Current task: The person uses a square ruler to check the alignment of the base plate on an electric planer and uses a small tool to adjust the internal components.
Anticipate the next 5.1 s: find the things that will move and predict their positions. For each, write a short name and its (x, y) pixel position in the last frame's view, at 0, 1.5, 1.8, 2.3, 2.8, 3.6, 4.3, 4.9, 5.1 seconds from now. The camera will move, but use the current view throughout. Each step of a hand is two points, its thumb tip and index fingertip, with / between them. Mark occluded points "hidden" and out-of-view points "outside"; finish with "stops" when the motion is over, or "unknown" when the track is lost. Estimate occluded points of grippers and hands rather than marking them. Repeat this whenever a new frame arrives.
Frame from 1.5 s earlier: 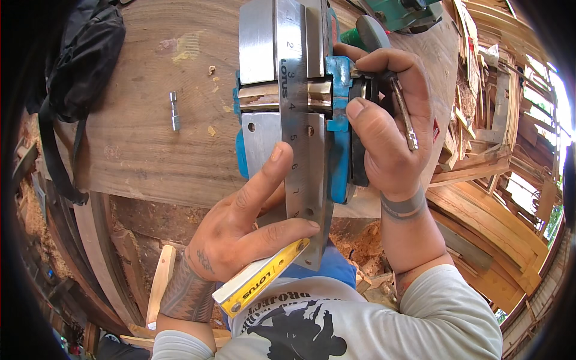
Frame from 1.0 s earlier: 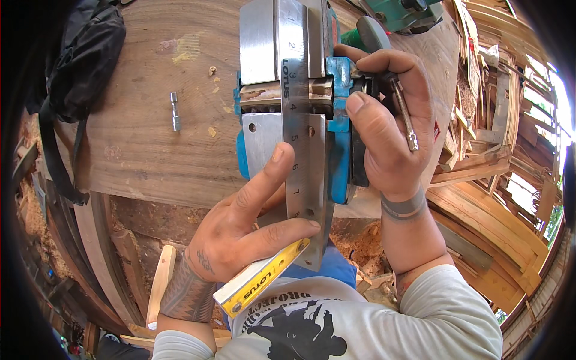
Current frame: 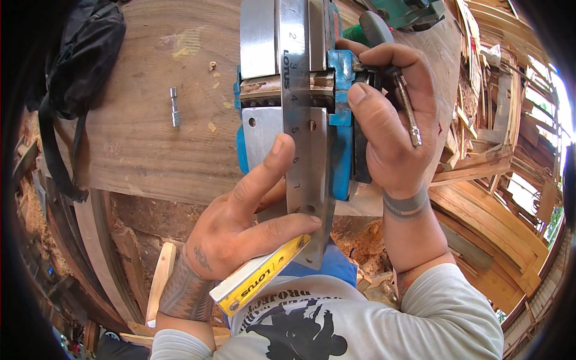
steel try square with yellow handle: (298, 171) (289, 126) (289, 124) (293, 122) (287, 126) (294, 174) (297, 180) (298, 174) (298, 174)
gray-handled socket screwdriver: (394, 70) (427, 130) (404, 117) (462, 138) (395, 111) (392, 61) (383, 59) (388, 57) (388, 57)
left hand: (300, 246)/(310, 226) (323, 196)/(318, 178) (323, 198)/(315, 177) (326, 192)/(317, 176) (321, 193)/(312, 177) (307, 256)/(310, 252) (306, 259)/(300, 180) (303, 256)/(281, 130) (300, 255)/(278, 127)
right hand: (354, 88)/(366, 58) (454, 182)/(421, 96) (418, 160)/(408, 92) (489, 182)/(454, 100) (426, 146)/(413, 93) (359, 91)/(373, 55) (362, 108)/(350, 40) (362, 107)/(365, 36) (364, 109)/(366, 35)

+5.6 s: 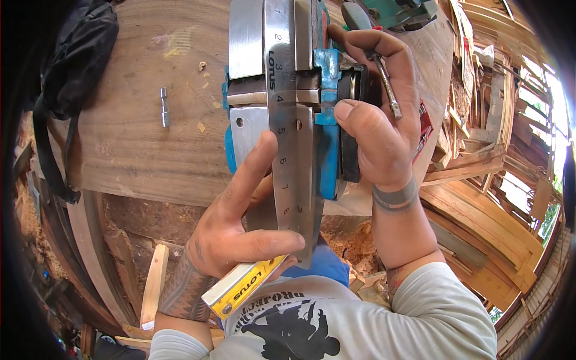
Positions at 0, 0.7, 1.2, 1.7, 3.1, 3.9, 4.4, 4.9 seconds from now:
left hand: (284, 256)/(260, 127) (300, 248)/(307, 235) (300, 248)/(304, 233) (302, 252)/(305, 232) (303, 257)/(305, 231) stops
right hand: (350, 109)/(352, 34) (345, 99)/(349, 36) (351, 105)/(345, 39) (342, 92)/(342, 47) (339, 83)/(342, 47) (347, 106)/(338, 43) (345, 100)/(344, 47) (343, 99)/(343, 49)

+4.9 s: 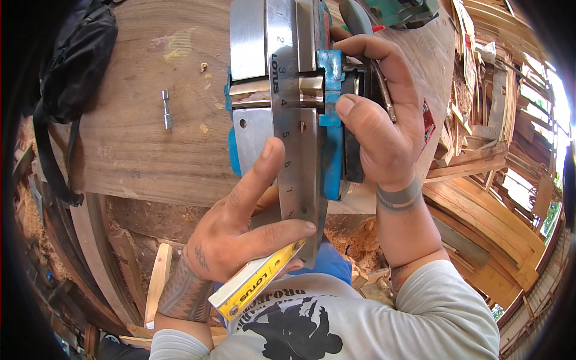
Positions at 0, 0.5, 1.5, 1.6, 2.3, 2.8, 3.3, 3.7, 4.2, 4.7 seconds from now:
steel try square with yellow handle: (290, 175) (290, 174) (291, 173) (291, 173) (290, 173) (290, 173) (290, 170) (289, 170) (253, 151) (270, 137)
gray-handled socket screwdriver: (371, 57) (371, 56) (372, 58) (372, 58) (372, 58) (372, 58) (373, 58) (373, 57) (411, 48) (413, 139)
left hand: (306, 260)/(308, 231) (305, 260)/(308, 230) (307, 256)/(313, 231) (305, 255)/(312, 230) (306, 256)/(314, 230) (307, 256)/(314, 231) (306, 255)/(313, 229) (304, 255)/(312, 228) (301, 238)/(301, 221) (319, 219)/(311, 183)
right hand: (346, 101)/(345, 49) (346, 99)/(346, 47) (344, 98)/(342, 45) (344, 95)/(346, 48) (343, 88)/(346, 48) (341, 89)/(345, 51) (339, 87)/(345, 50) (340, 85)/(344, 50) (361, 81)/(379, 34) (455, 206)/(410, 110)

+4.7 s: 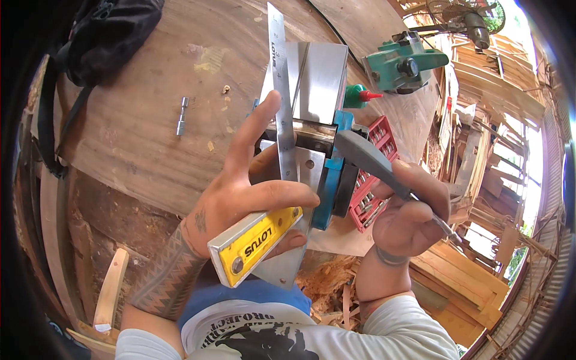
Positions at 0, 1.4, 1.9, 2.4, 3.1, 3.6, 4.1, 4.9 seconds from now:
steel try square with yellow handle: (288, 166) (298, 170) (299, 172) (297, 172) (297, 258) (310, 246) (315, 248) (301, 261)
gray-handled socket screwdriver: (399, 184) (394, 177) (420, 183) (441, 169) (382, 125) (385, 130) stops
left hand: (313, 240)/(316, 209) (313, 241)/(319, 213) (311, 235)/(324, 212) (305, 243)/(314, 218) (270, 336)/(288, 313) (286, 341)/(279, 314) (309, 356)/(277, 325) outside/(285, 335)
right hand: (424, 225)/(397, 166) (407, 208)/(395, 168) (436, 210)/(411, 166) (466, 206)/(445, 153) (382, 140)/(378, 109) (370, 146)/(385, 113) stops

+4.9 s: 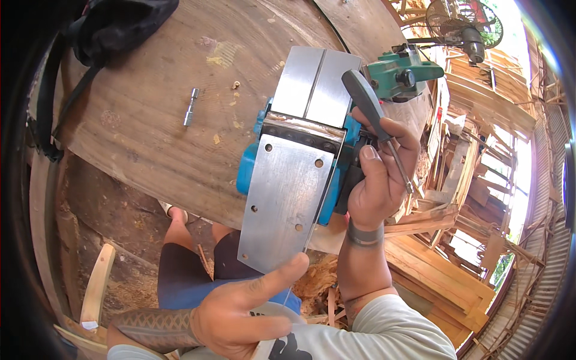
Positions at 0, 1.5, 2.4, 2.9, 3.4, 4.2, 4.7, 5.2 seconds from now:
steel try square with yellow handle: (303, 255) (281, 230) (279, 208) (279, 205) (286, 196) (288, 198) stops
left hand: outside/(289, 328) (274, 304)/(282, 279) (279, 271)/(288, 247) (281, 269)/(284, 248) (286, 268)/(291, 246) (271, 265)/(298, 177) (285, 264)/(293, 253) (278, 261)/(306, 240)
right hand: (368, 151)/(385, 118) (360, 132)/(364, 115) (353, 158)/(366, 119) stops

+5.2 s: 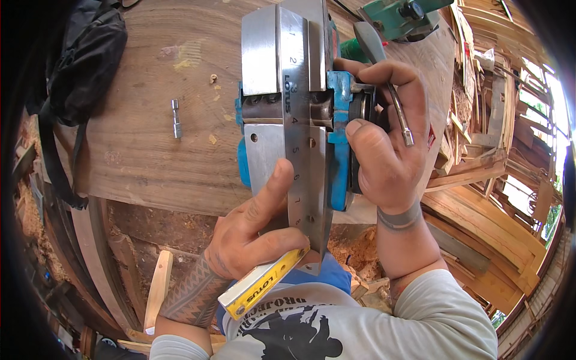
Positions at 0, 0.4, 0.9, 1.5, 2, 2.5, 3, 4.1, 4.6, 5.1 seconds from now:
steel try square with yellow handle: (298, 188) (297, 188) (297, 187) (298, 187) (298, 186) (298, 186) (297, 185) (296, 182) (297, 180) (312, 182)
gray-handled socket screwdriver: (388, 81) (388, 82) (387, 81) (388, 80) (388, 81) (389, 81) (389, 80) (387, 80) (390, 79) (441, 116)
blue electric planer: (293, 136) (292, 136) (291, 135) (292, 135) (292, 135) (292, 135) (292, 135) (291, 135) (293, 135) (268, 148)
left hand: (303, 253)/(321, 233) (302, 253)/(307, 246) (298, 254)/(309, 243) (301, 252)/(318, 241) (307, 252)/(314, 247) (298, 255)/(309, 201) (301, 257)/(307, 243) (312, 252)/(308, 243) (310, 253)/(306, 241) (310, 253)/(296, 238)
right hand: (362, 122)/(364, 69) (359, 118)/(364, 71) (353, 102)/(361, 72) (361, 121)/(361, 73) (357, 117)/(360, 74) (355, 113)/(366, 66) (354, 111)/(365, 71) (351, 107)/(363, 72) (361, 102)/(369, 63) (489, 169)/(424, 67)

